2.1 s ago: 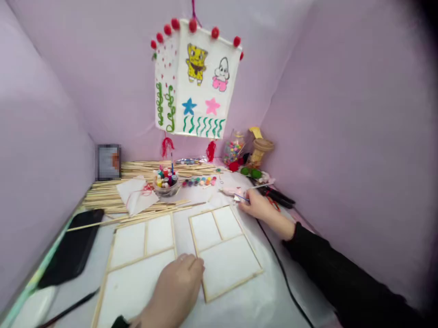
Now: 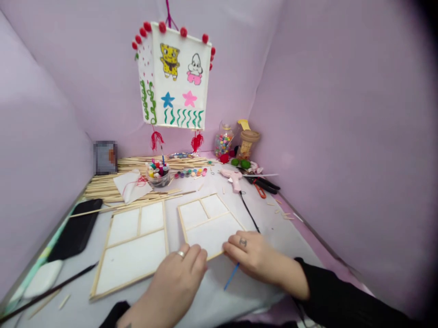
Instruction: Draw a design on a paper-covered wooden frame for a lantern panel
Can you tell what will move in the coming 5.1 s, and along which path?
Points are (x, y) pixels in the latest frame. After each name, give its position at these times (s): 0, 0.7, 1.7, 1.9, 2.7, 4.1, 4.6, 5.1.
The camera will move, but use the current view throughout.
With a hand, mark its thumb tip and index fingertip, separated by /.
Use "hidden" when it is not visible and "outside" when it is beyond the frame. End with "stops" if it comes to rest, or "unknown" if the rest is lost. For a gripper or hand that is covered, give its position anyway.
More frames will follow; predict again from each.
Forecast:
paper-covered wooden frame: (209, 226) (311, 183) (307, 179) (288, 187) (196, 225) (215, 251) (205, 250) (194, 237)
stack of paper-covered wooden frames: (133, 248) (133, 248) (133, 248) (132, 241) (182, 250) (196, 256) (183, 255) (194, 211)
blue paintbrush: (232, 275) (399, 222) (376, 222) (353, 233) (250, 282) (234, 218) (231, 218) (235, 210)
left hand: (197, 263)/(201, 258) (216, 224)/(229, 210) (207, 220)/(202, 223) (166, 247)/(165, 242) (148, 278)/(146, 249) (188, 269)/(188, 248) (182, 258)/(180, 239) (159, 257)/(155, 233)
right hand: (231, 247)/(226, 249) (342, 203)/(344, 202) (328, 203)/(334, 203) unknown

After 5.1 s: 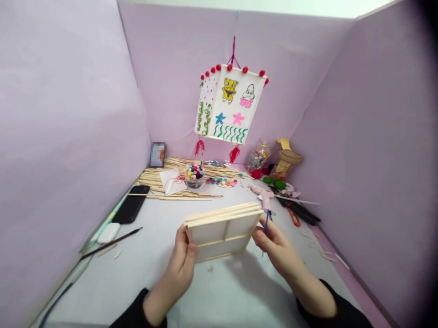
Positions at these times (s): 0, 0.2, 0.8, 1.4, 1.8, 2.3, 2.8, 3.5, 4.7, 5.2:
paper-covered wooden frame: (223, 237) (221, 237) (220, 234) (221, 237) (220, 238) (222, 238) (224, 241) (225, 241) (293, 219) (327, 233)
stack of paper-covered wooden frames: (222, 215) (220, 215) (219, 212) (220, 217) (220, 217) (221, 217) (223, 220) (224, 223) (250, 202) (279, 212)
blue paintbrush: (266, 225) (266, 224) (274, 221) (280, 225) (284, 227) (286, 219) (283, 234) (288, 230) (383, 208) (405, 222)
left hand: (194, 242)/(190, 223) (192, 239)/(184, 221) (189, 242)/(185, 224) (191, 244)/(188, 228) (188, 241)/(187, 228) (188, 243)/(185, 229) (192, 251)/(177, 219) (181, 236)/(185, 225) (180, 221)/(179, 239) (214, 201)/(218, 199)
right hand: (255, 230)/(247, 215) (256, 226)/(247, 215) (261, 225)/(255, 206) (265, 219)/(256, 207) (265, 220)/(259, 211) (266, 220)/(262, 204) (264, 228)/(256, 211) (266, 226)/(257, 216) (337, 200)/(337, 193) (382, 221)/(381, 215)

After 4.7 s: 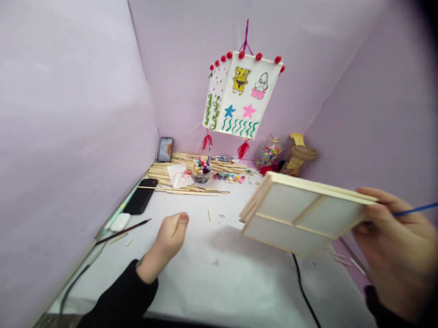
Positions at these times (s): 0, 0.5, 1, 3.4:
paper-covered wooden frame: (305, 217) (340, 236) (338, 240) (228, 239)
stack of paper-covered wooden frames: (259, 198) (294, 205) (298, 208) (163, 212)
blue paintbrush: (414, 210) outside outside (254, 197)
left hand: (186, 214)/(185, 231) (220, 195)/(225, 193) (221, 240)/(230, 227) (201, 206)/(198, 212)
right hand: (357, 199)/(357, 191) (409, 225)/(408, 217) (412, 230)/(409, 224) (246, 205)/(250, 209)

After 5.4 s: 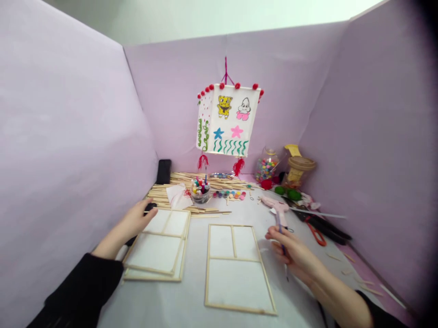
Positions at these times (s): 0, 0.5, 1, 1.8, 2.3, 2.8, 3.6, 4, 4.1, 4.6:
blue paintbrush: (282, 239) (318, 238) (360, 237) (282, 222) hidden hidden (253, 220) (246, 223) (243, 222) (256, 209)
strip of small paint pots: (229, 195) (229, 195) (229, 195) (229, 195) (228, 195) (231, 193) (233, 219) (235, 221) (235, 220) (228, 206)
left hand: (156, 206)/(155, 198) (172, 179)/(168, 174) (172, 177)/(169, 171) (226, 250)/(229, 240) (218, 249)/(224, 247) (216, 247)/(222, 247) (215, 272)/(224, 254) (233, 221)/(237, 218) (234, 220)/(237, 217) (244, 213)/(245, 214)

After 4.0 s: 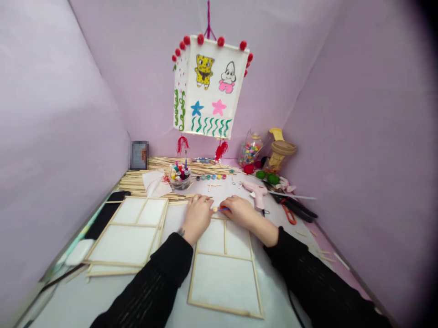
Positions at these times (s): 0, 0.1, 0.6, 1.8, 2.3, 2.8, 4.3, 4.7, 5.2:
blue paintbrush: (225, 209) (223, 208) (235, 196) (227, 209) (227, 202) hidden hidden (284, 151) (227, 173)
strip of small paint pots: (214, 208) (214, 207) (206, 193) (206, 200) (204, 197) (198, 200) (196, 199) (199, 199) (200, 197)
crumpled paint-stained tissue: (285, 186) (285, 186) (285, 186) (285, 186) (285, 186) hidden hidden (263, 172) (218, 175)
left hand: (212, 208)/(217, 205) (213, 207)/(217, 204) (223, 200)/(224, 200) (222, 205)/(221, 205) (220, 203)/(218, 201) (213, 198)/(211, 196) (211, 197)/(209, 196) (213, 198)/(211, 195) (214, 199)/(213, 200)
right hand: (225, 210)/(221, 208) (224, 210)/(220, 208) (223, 200)/(222, 200) (224, 206)/(217, 206) (224, 202)/(219, 197) unknown

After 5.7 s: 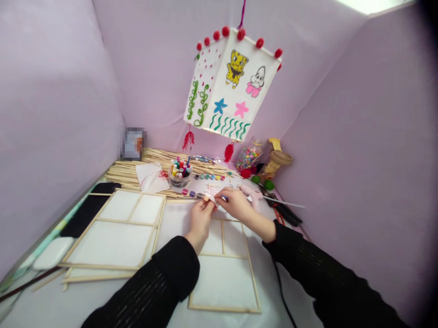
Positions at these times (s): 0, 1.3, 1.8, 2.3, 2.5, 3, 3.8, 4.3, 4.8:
blue paintbrush: (224, 200) (214, 200) (218, 201) (215, 201) (216, 199) (216, 197) (216, 194) (217, 192) (223, 183)

